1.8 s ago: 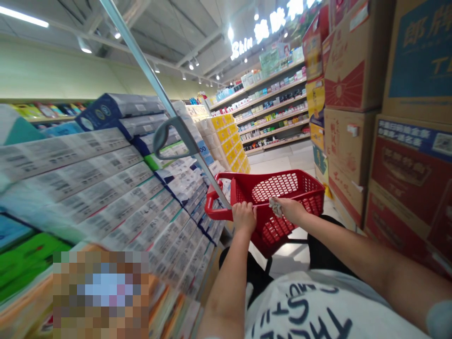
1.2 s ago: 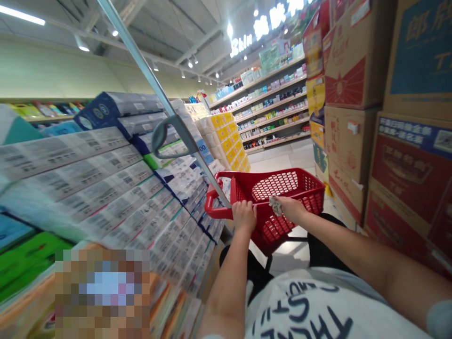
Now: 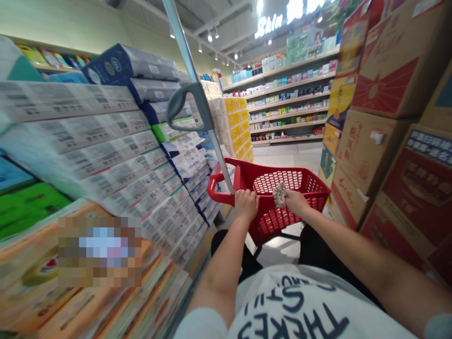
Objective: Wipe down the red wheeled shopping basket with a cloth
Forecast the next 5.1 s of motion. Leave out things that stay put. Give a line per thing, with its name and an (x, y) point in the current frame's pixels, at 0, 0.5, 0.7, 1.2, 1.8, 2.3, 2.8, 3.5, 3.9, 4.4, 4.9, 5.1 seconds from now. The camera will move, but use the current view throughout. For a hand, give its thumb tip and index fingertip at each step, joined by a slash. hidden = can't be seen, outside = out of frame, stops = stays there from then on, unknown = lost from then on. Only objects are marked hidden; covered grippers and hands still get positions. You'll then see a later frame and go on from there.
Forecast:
crumpled grey patterned cloth: (280, 196) (281, 195) (281, 195) (279, 196) (279, 196) (280, 195) (280, 196) (282, 194) (278, 195) (288, 195) (277, 212) (277, 214)
right hand: (283, 198)/(278, 196) (284, 197)/(281, 196) (284, 197)/(280, 196) (281, 199)/(279, 197) (280, 198)/(280, 198) (281, 198)/(280, 197) (283, 199)/(281, 197) (284, 198)/(282, 197) (281, 198)/(277, 195) (291, 198)/(288, 193) (281, 215)/(278, 211) (280, 216)/(277, 213)

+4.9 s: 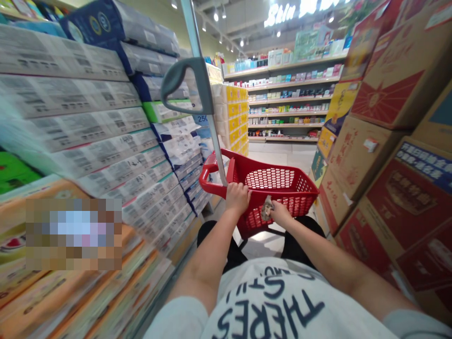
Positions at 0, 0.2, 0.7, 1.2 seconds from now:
crumpled grey patterned cloth: (267, 208) (266, 210) (257, 220) (264, 220)
right hand: (270, 211)/(268, 208) (268, 213)/(266, 209) (258, 219)/(258, 219) (262, 211)/(261, 213)

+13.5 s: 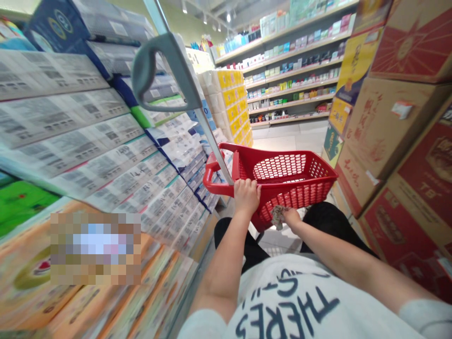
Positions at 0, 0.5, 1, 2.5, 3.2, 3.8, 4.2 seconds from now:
crumpled grey patterned cloth: (278, 217) (278, 216) (280, 213) (267, 211) (268, 208) (274, 216) (273, 214)

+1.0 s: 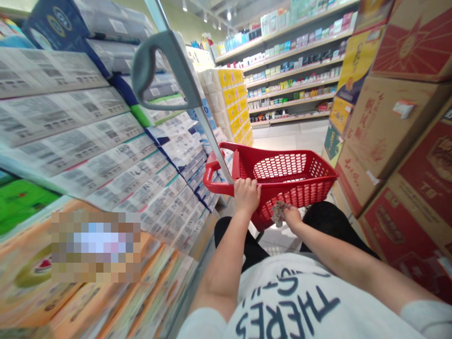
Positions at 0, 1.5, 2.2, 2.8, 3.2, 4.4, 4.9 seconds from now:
crumpled grey patterned cloth: (280, 213) (267, 210) (268, 208) (273, 216) (273, 214) (278, 216) (260, 209)
right hand: (279, 208)/(277, 208) (270, 203)/(269, 208) (270, 200)/(269, 204) (274, 209)/(273, 210) (273, 208)/(273, 209) (278, 210)/(277, 210) (263, 199)/(262, 201)

